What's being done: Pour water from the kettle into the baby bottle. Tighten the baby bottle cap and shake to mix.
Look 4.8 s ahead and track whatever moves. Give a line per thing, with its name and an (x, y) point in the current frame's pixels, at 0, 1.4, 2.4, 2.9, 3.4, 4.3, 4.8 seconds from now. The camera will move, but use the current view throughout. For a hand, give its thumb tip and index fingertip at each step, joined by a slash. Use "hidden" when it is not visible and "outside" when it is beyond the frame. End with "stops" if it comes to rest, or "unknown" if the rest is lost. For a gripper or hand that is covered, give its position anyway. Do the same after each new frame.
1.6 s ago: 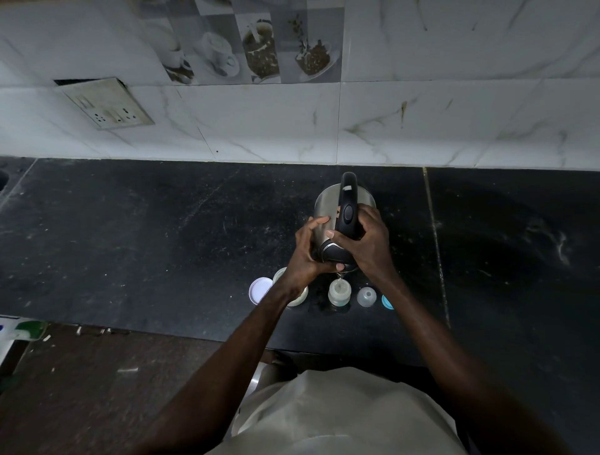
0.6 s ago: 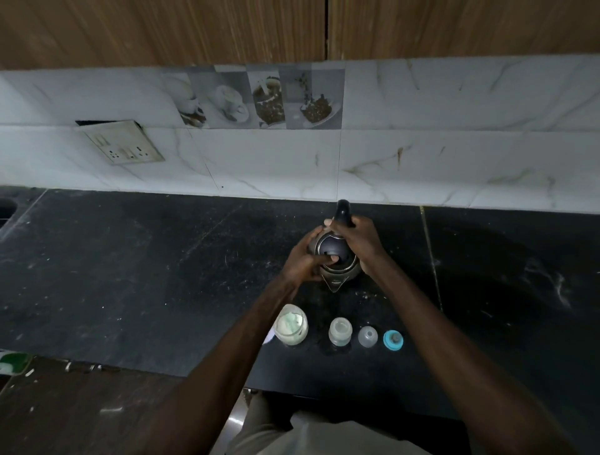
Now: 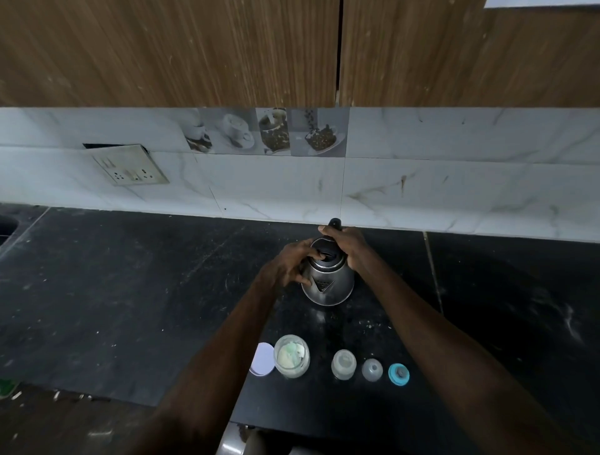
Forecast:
stainless steel electric kettle: (328, 274) (325, 261) stops
blue bottle ring with nipple: (398, 374) (388, 369) (341, 364) stops
left hand: (324, 259)/(328, 248) (339, 385)/(340, 338) (348, 371)/(344, 356) (350, 370)/(343, 359) (354, 369)/(349, 357) (354, 369)/(343, 354) (354, 370)/(343, 354)
right hand: (317, 231)/(323, 236) (382, 375)/(377, 347) (355, 374)/(334, 354) (350, 371)/(336, 356) (346, 376)/(342, 349) (345, 376)/(338, 350) (342, 374)/(343, 347)

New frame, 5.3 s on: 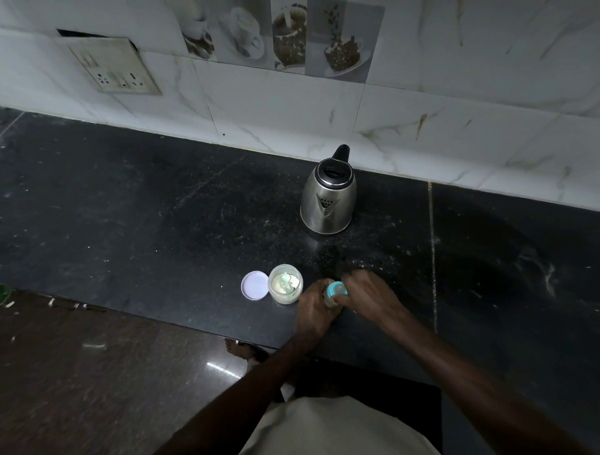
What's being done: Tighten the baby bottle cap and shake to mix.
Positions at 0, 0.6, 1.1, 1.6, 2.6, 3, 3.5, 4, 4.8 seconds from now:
clear dome bottle cap: hidden hidden hidden (357, 308) (352, 277) (339, 292) stops
left hand: (342, 302)/(336, 287) (344, 299)/(337, 286) (346, 300)/(335, 287) (343, 299)/(335, 286) (341, 299)/(333, 289) (345, 297)/(334, 288) (346, 296)/(333, 287) (345, 297)/(334, 287) (337, 307)/(323, 274)
right hand: (336, 296)/(346, 283) (339, 302)/(332, 282) unknown

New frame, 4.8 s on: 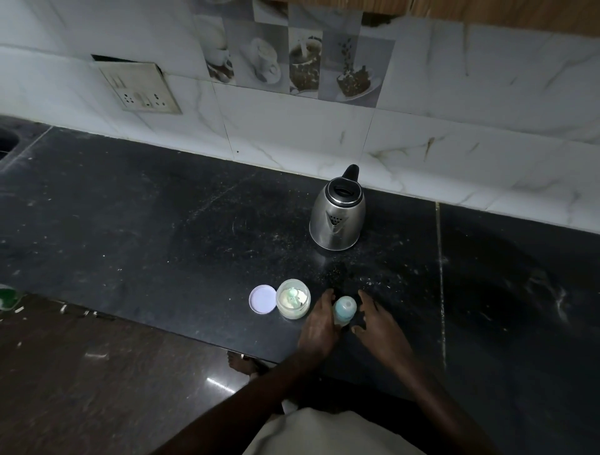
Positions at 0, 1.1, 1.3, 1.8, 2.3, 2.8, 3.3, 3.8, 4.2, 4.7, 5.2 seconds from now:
clear baby bottle: (341, 318) (344, 316) (343, 314) (342, 311) (345, 307) (336, 310) (337, 313) (339, 310) (340, 309) (343, 309) (345, 299)
blue bottle ring with nipple: (344, 311) (349, 293) (349, 290) (349, 293) (351, 282) (343, 282) (345, 283) (343, 281) (343, 279) (348, 278) (353, 271)
clear dome bottle cap: (346, 306) (351, 280) (352, 279) (356, 283) (354, 270) (346, 270) (347, 272) (345, 268) (344, 266) (351, 265) (357, 258)
left hand: (343, 324)/(331, 290) (351, 314)/(340, 297) (346, 315)/(337, 296) (353, 317)/(336, 297) (354, 308)/(339, 287) (345, 304)/(342, 291) (333, 285)/(344, 292) (340, 281)/(343, 285) (348, 284)/(348, 280) (352, 287)/(353, 280) (356, 274)/(360, 272)
right hand: (353, 328)/(362, 288) (347, 308)/(357, 271) (351, 297)/(360, 262) (353, 305)/(356, 282) (345, 301)/(360, 253) (339, 302)/(352, 251) (325, 312)/(350, 255) (325, 310)/(347, 252) (324, 310)/(345, 249) (332, 310)/(352, 249) (338, 299)/(358, 242)

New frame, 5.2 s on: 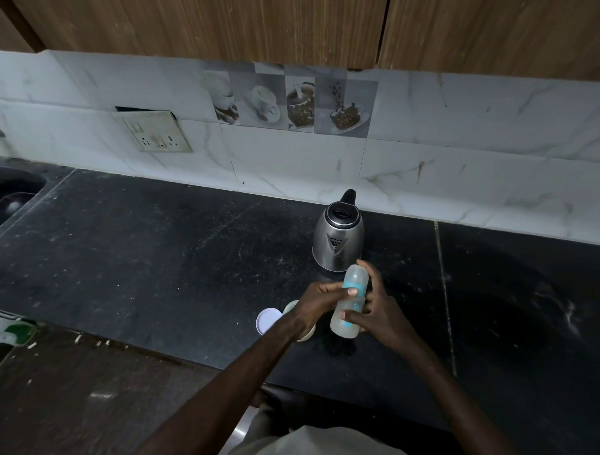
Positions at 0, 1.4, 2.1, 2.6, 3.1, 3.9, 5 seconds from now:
clear baby bottle: (347, 315) (347, 293) (342, 303) (336, 311) (321, 315) (320, 316) (328, 310)
blue bottle ring with nipple: (353, 288) (361, 274) (353, 281) (352, 290) (339, 295) (338, 294) (349, 293)
clear dome bottle cap: (356, 275) (368, 260) (361, 268) (360, 276) (350, 283) (350, 280) (361, 282)
left hand: (356, 290)/(360, 289) (321, 265)/(348, 271) (319, 267)/(347, 269) (318, 274)/(343, 279) (310, 279)/(338, 285) (304, 281)/(333, 286) (303, 279)/(333, 284)
right hand: (340, 315)/(356, 260) (346, 300)/(377, 245) (340, 304)/(365, 252) (334, 312)/(368, 264) (314, 312)/(358, 255) (311, 315)/(352, 269) (327, 307)/(375, 269)

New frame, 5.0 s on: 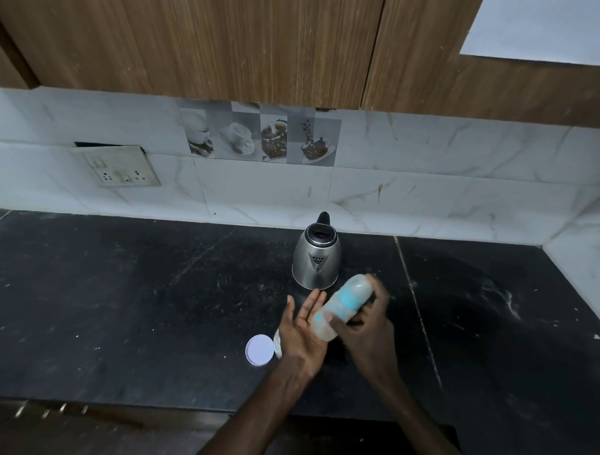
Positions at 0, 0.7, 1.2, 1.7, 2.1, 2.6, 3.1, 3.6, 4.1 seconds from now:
clear baby bottle: (332, 318) (352, 309) (351, 318) (338, 338) (372, 308) (348, 333) (332, 341) (366, 296) (346, 327)
blue bottle ring with nipple: (349, 299) (376, 296) (373, 302) (352, 318) (403, 298) (367, 314) (344, 318) (399, 288) (360, 305)
clear dome bottle cap: (358, 287) (388, 287) (386, 292) (360, 303) (420, 292) (377, 302) (353, 305) (416, 284) (368, 291)
left hand: (299, 295)/(325, 297) (310, 301)/(335, 302) (312, 306)/(337, 308) (306, 313)/(332, 315) (306, 314)/(332, 314) (310, 316)/(337, 318) (315, 318)/(338, 319) (308, 313)/(333, 312) (314, 310)/(340, 311)
right hand: (330, 315)/(370, 274) (347, 311)/(391, 280) (353, 316)/(395, 283) (337, 331)/(376, 290) (373, 307)/(429, 288) (350, 327)/(389, 294) (332, 338)/(357, 296) (375, 288)/(422, 268) (345, 321)/(372, 275)

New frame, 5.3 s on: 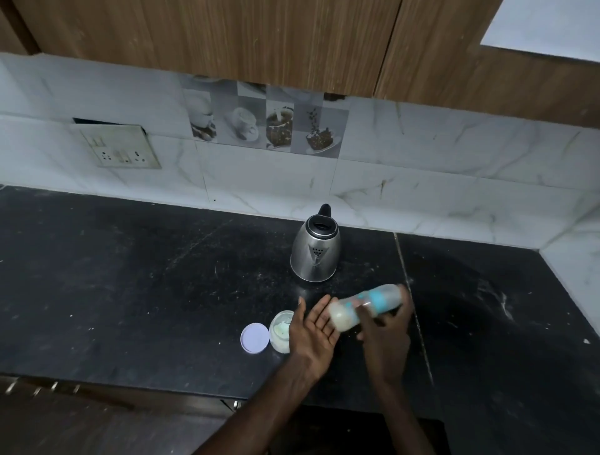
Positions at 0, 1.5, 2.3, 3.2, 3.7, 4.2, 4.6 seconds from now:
clear baby bottle: (349, 311) (372, 310) (379, 315) (354, 328) (358, 322) (386, 311) (347, 325)
blue bottle ring with nipple: (377, 300) (404, 307) (411, 313) (379, 309) (385, 310) (418, 309) (376, 311)
clear dome bottle cap: (390, 296) (419, 306) (426, 313) (390, 300) (399, 303) (434, 310) (389, 303)
left hand: (308, 297)/(334, 301) (307, 299)/(332, 302) (319, 302)/(343, 305) (320, 305)/(343, 311) (320, 302)/(342, 307) (321, 303)/(343, 307) (316, 305)/(338, 310)
right hand: (360, 301)/(402, 287) (378, 302)/(425, 293) (388, 307)/(435, 302) (361, 314)/(401, 290) (366, 310)/(411, 292) (394, 303)/(443, 300) (361, 310)/(402, 293)

